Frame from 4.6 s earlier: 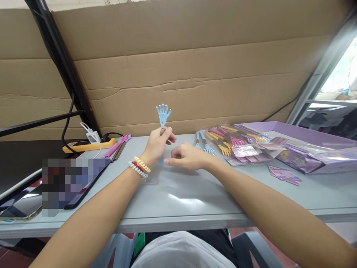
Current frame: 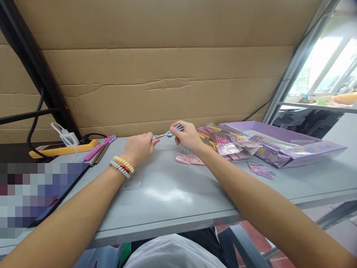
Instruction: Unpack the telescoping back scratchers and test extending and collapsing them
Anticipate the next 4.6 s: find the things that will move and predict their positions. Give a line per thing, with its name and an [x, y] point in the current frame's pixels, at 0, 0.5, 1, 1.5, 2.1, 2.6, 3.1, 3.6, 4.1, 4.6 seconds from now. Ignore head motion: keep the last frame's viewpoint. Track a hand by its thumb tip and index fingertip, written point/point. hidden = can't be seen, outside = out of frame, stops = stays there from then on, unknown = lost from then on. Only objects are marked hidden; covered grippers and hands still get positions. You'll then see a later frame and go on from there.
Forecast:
blue telescoping back scratcher: [162, 136] [163, 126] [186, 118] [173, 120] [174, 124] [178, 126] [167, 128] [168, 137] [179, 130] [190, 132]
blue handle grip: [149, 139] [118, 133] [108, 130] [98, 128] [102, 133] [103, 136] [122, 137] [143, 138] [166, 139] [174, 146]
left hand: [157, 139]/[150, 143] [138, 132]/[140, 132] [113, 126]/[118, 124] [107, 127]/[108, 126] [114, 134]/[113, 133] [118, 135]/[119, 135] [146, 136]/[145, 139] [160, 142]/[160, 149] [167, 141]/[166, 146] [189, 156]/[178, 146]
right hand: [168, 128]/[171, 131] [191, 120]/[194, 123] [264, 109]/[261, 112] [247, 112]/[247, 111] [252, 110]/[239, 114] [262, 111]/[251, 112] [190, 114]/[191, 116] [172, 124]/[174, 125] [189, 109]/[186, 123] [180, 122]/[195, 132]

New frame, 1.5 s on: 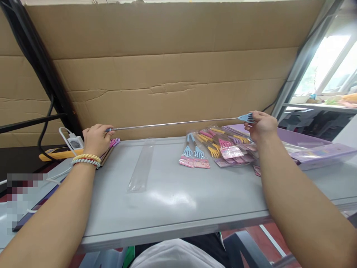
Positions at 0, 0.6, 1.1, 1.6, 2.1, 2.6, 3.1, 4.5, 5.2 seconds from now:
blue telescoping back scratcher: [176, 123] [177, 127] [181, 129] [171, 131] [171, 140] [182, 133] [194, 135] [196, 135] [194, 137]
blue handle grip: [104, 131] [107, 137] [107, 139] [124, 140] [144, 142] [168, 143] [177, 149] [177, 149] [178, 152]
left hand: [112, 130]/[113, 130] [119, 137]/[118, 136] [123, 138]/[123, 138] [150, 139]/[149, 142] [164, 145]/[164, 152] [171, 144]/[170, 149] [193, 159]/[182, 149] [194, 158]/[184, 148] [196, 159]/[184, 151]
right hand: [251, 115]/[251, 114] [257, 112]/[242, 116] [266, 113]/[256, 115] [193, 118]/[195, 119] [175, 127]/[178, 128] [192, 113]/[189, 126] [184, 126]/[198, 135] [186, 128]/[201, 135] [184, 129]/[198, 137]

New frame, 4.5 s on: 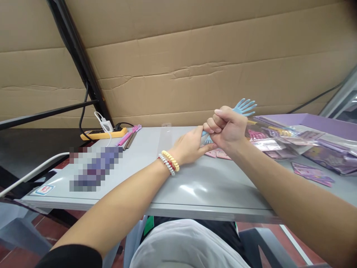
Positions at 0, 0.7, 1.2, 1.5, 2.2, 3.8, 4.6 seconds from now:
blue telescoping back scratcher: [224, 122] [221, 124] [224, 124] [224, 125] [240, 107] [197, 124] [189, 136]
blue handle grip: [203, 134] [204, 137] [207, 135] [209, 133] [215, 129] hidden [127, 138]
left hand: [219, 146]/[207, 136] [221, 148]/[206, 139] [220, 148]/[205, 139] [221, 148]/[205, 140] [234, 133]/[213, 146] unknown
right hand: [215, 113]/[231, 122] [212, 114]/[227, 123] [212, 114]/[228, 124] [211, 115]/[229, 124] [227, 91]/[243, 105] [200, 117]/[197, 136] [194, 137]/[195, 144]

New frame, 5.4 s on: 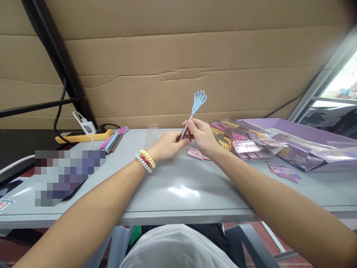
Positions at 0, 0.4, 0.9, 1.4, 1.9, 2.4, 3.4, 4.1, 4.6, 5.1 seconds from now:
blue telescoping back scratcher: [189, 121] [179, 119] [127, 134] [124, 136] [125, 136] [124, 136] [123, 139] stops
clear plastic sleeve: [151, 138] [151, 138] [151, 138] [151, 138] [151, 138] [151, 138] [159, 145] [163, 145] [162, 147] [165, 142]
left hand: [191, 139]/[185, 146] [169, 127]/[169, 132] [134, 136]/[131, 137] [128, 144]/[127, 145] [129, 137]/[124, 134] [130, 137]/[127, 135] [167, 159]/[162, 140] [176, 154]/[167, 142] unknown
right hand: [185, 118]/[184, 127] [185, 124]/[184, 129] [176, 146]/[177, 144] [175, 149]/[177, 148] [176, 150]/[178, 149] [178, 150]/[179, 148] [182, 150]/[183, 145] [181, 160]/[176, 153] [177, 156]/[172, 156] [182, 146]/[176, 149]

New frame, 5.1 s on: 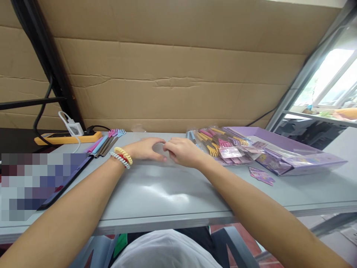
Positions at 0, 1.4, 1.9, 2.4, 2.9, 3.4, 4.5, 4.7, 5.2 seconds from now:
clear plastic sleeve: [156, 147] [144, 145] [148, 150] stops
left hand: [168, 162]/[169, 145] [161, 145]/[162, 140] [159, 151]/[162, 150] [159, 152]/[162, 153] [160, 154]/[163, 154] [161, 155]/[163, 156] [162, 156]/[164, 157] stops
right hand: [173, 151]/[167, 154] [173, 148]/[170, 141] [196, 145]/[200, 145] [199, 141]/[201, 142] [202, 137]/[204, 139] [198, 142]/[201, 143] [187, 146]/[189, 147] [191, 149]/[193, 150] [253, 169]/[251, 166]

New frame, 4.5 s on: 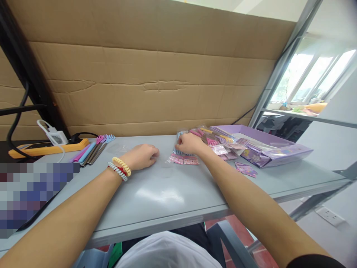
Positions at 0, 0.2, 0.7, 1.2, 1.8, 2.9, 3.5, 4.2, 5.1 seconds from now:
clear plastic sleeve: [138, 155] [138, 155] [138, 155] [138, 155] [138, 155] [153, 155] [148, 157] [152, 170] [167, 166]
left hand: [154, 159]/[156, 160] [154, 159]/[156, 160] [155, 160]/[156, 159] [155, 159]/[156, 159] [155, 160]/[156, 159] [163, 175]/[162, 156] [147, 155]/[136, 148] [152, 163]/[144, 150] [135, 129]/[129, 131]
right hand: [177, 147]/[180, 148] [182, 151]/[184, 151] [238, 164]/[236, 162] [246, 174]/[248, 169] [224, 164]/[227, 160] [163, 155]/[170, 160] [163, 167]/[165, 163] [165, 157]/[169, 158] [163, 162]/[156, 160]

